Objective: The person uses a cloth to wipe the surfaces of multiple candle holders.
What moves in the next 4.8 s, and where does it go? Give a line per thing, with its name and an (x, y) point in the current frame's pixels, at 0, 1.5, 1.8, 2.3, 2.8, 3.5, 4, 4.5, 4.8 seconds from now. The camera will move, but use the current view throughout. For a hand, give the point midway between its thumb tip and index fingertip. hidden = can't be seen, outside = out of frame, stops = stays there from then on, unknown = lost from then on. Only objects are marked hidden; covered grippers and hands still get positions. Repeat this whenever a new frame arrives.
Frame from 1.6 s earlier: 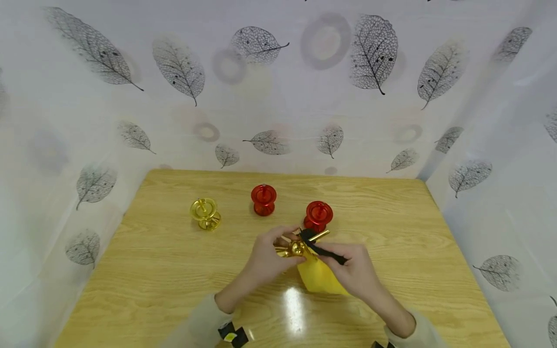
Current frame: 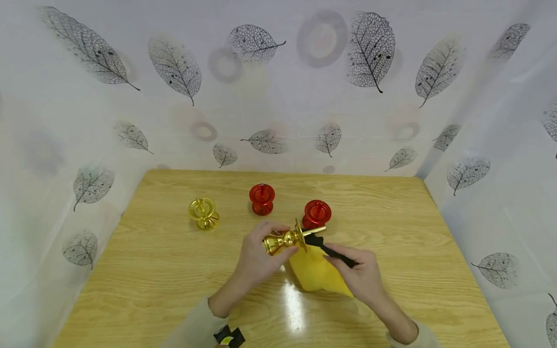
gold candle holder: (290, 239) (298, 255) (300, 259) (295, 251) (301, 261) (296, 237) (286, 221) (290, 216) (295, 221)
yellow cloth with black trim: (318, 267) (318, 251) (330, 259) (309, 239) (324, 269) (313, 270) (316, 258) (317, 239) (318, 241)
left hand: (295, 241) (298, 259) (301, 262) (299, 256) (301, 264) (299, 242) (290, 224) (295, 218) (299, 224)
right hand: (327, 252) (316, 249) (315, 244) (317, 253) (317, 240) (317, 233) (324, 235) stops

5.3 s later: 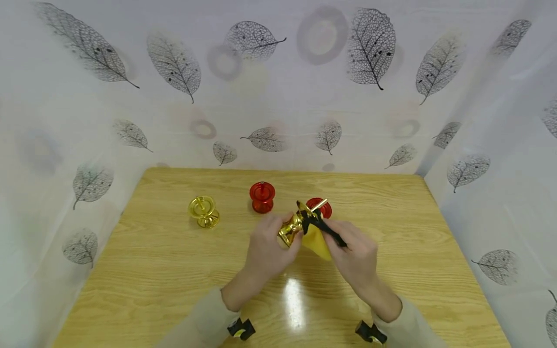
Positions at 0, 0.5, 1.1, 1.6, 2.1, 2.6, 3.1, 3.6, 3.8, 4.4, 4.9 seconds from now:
gold candle holder: (297, 222) (295, 223) (300, 227) (301, 220) (297, 219) (299, 218) (294, 216) (277, 204) (279, 208) (300, 219) (295, 225)
left hand: (296, 225) (296, 227) (299, 229) (297, 228) (292, 224) (292, 224) (288, 221) (272, 210) (273, 213) (296, 227) (300, 226)
right hand: (321, 227) (316, 224) (318, 222) (322, 219) (318, 218) (319, 218) (317, 219) (328, 219) (336, 213) (333, 213) (330, 216)

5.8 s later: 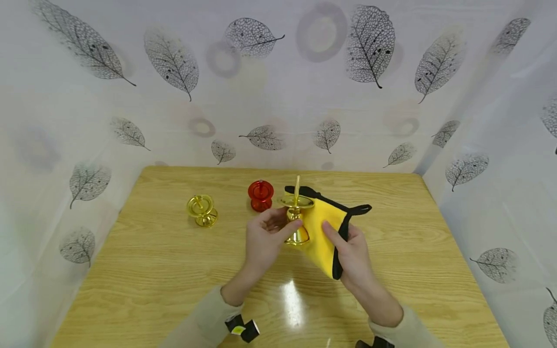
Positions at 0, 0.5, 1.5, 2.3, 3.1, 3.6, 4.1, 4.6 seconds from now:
yellow cloth with black trim: (323, 229) (320, 231) (319, 234) (317, 243) (320, 245) (320, 244) (318, 231) (316, 250)

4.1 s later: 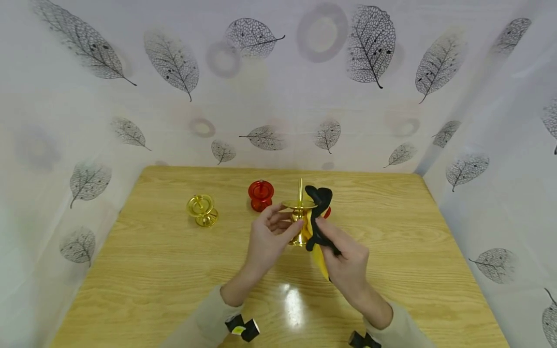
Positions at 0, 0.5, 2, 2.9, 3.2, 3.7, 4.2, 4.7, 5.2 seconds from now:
gold candle holder: (298, 217) (302, 224) (277, 232) (262, 240) stops
yellow cloth with black trim: (319, 231) (316, 250) (343, 240) (377, 230) stops
left hand: (297, 214) (302, 226) (279, 228) (262, 237) (262, 241) (254, 236) (248, 206) (255, 194) (262, 192)
right hand: (319, 228) (318, 226) (352, 224) (384, 214) stops

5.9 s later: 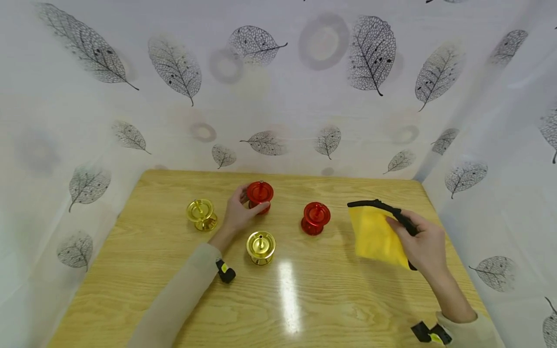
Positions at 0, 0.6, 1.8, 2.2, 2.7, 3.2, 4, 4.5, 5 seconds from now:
yellow cloth with black trim: (377, 234) (370, 227) (335, 243) (320, 241) (319, 245) (322, 251) (322, 272) (313, 246) (324, 274)
red candle holder: (259, 196) (257, 191) (292, 234) (293, 236) (292, 238) (290, 239) (293, 242) (293, 245) (297, 245)
left hand: (261, 194) (260, 191) (302, 238) (305, 240) (305, 244) (302, 245) (306, 247) (306, 252) (309, 249)
right hand: (388, 220) (382, 217) (338, 232) (318, 243) (318, 249) (321, 250) (316, 245) (315, 254) (320, 248)

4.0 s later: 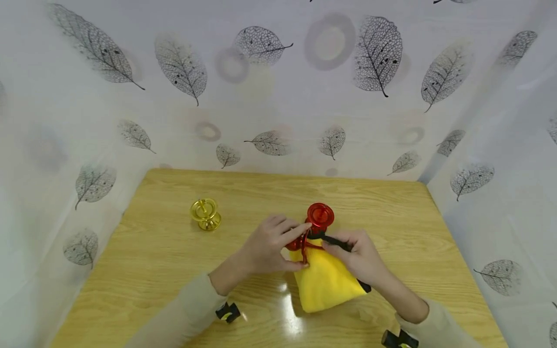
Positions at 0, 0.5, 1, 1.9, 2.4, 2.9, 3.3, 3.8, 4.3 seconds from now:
yellow cloth with black trim: (326, 274) (317, 247) (328, 276) (320, 246) (322, 248) (337, 265) (328, 253) (332, 269) (329, 266)
right hand: (320, 246) (319, 255) (324, 249) (320, 262) (327, 263) (341, 245) (324, 250) (334, 243) (328, 243)

